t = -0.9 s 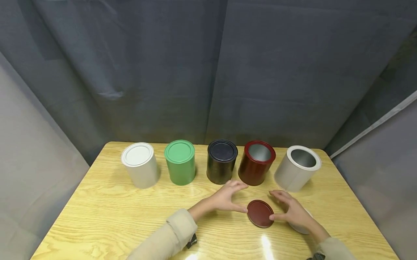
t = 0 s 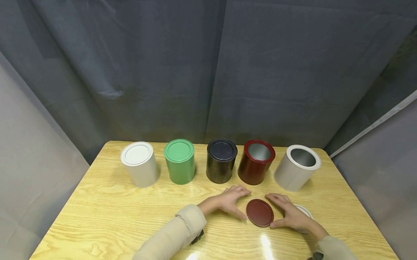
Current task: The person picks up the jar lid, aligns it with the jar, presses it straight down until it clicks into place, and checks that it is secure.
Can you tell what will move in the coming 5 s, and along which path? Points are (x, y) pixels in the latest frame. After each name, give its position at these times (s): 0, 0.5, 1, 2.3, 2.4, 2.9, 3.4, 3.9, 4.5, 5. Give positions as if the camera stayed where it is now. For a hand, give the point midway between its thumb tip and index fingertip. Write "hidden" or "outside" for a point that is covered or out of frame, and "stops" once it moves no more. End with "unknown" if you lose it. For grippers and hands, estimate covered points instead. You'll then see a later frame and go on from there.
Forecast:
dark red round lid: (260, 213) (260, 213) (260, 213) (260, 211) (260, 211) (260, 211) (262, 211) (263, 208) (264, 205) (265, 202)
left hand: (254, 203) (254, 205) (257, 207) (258, 206) (258, 206) (258, 205) (259, 205) (260, 202) (261, 199) (261, 197)

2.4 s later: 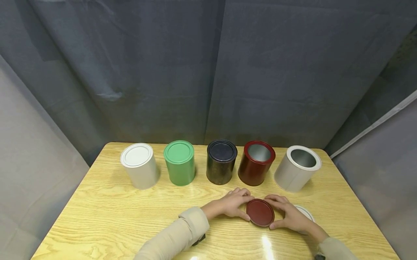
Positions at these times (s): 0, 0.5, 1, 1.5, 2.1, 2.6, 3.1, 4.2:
dark red round lid: (260, 212) (261, 212) (262, 212) (264, 209) (264, 206) (265, 203) (267, 200) (267, 188)
left hand: (258, 207) (258, 206) (259, 206) (260, 203) (261, 200) (262, 198) (263, 194) (263, 184)
right hand: (269, 211) (270, 211) (272, 209) (274, 207) (275, 204) (277, 201) (278, 198) (279, 187)

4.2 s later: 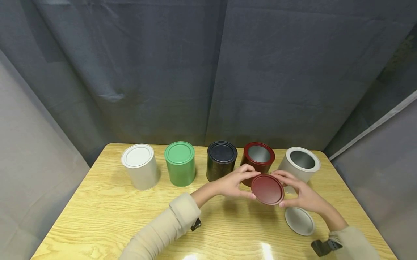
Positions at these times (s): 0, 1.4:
dark red round lid: (267, 189) (268, 171)
left hand: (263, 185) (261, 167)
right hand: (279, 187) (279, 170)

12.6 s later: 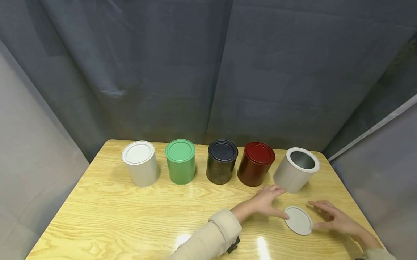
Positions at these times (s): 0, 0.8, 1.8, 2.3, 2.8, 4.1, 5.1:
off-white round lid: (298, 220) (298, 220) (298, 220) (298, 219) (299, 216) (304, 203) (305, 189)
left hand: (291, 201) (292, 213) (293, 215) (294, 214) (294, 210) (297, 196) (297, 184)
right hand: (314, 210) (309, 216) (305, 218) (307, 218) (307, 216) (313, 201) (314, 189)

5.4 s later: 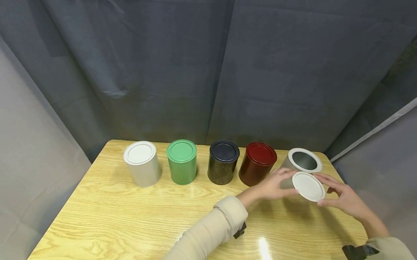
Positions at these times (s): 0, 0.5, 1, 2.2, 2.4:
off-white round lid: (309, 186) (312, 177) (315, 164) (311, 160) (309, 160)
left hand: (301, 180) (304, 171) (306, 160) (304, 157) (303, 156)
right hand: (317, 186) (321, 177) (325, 165) (320, 161) (319, 161)

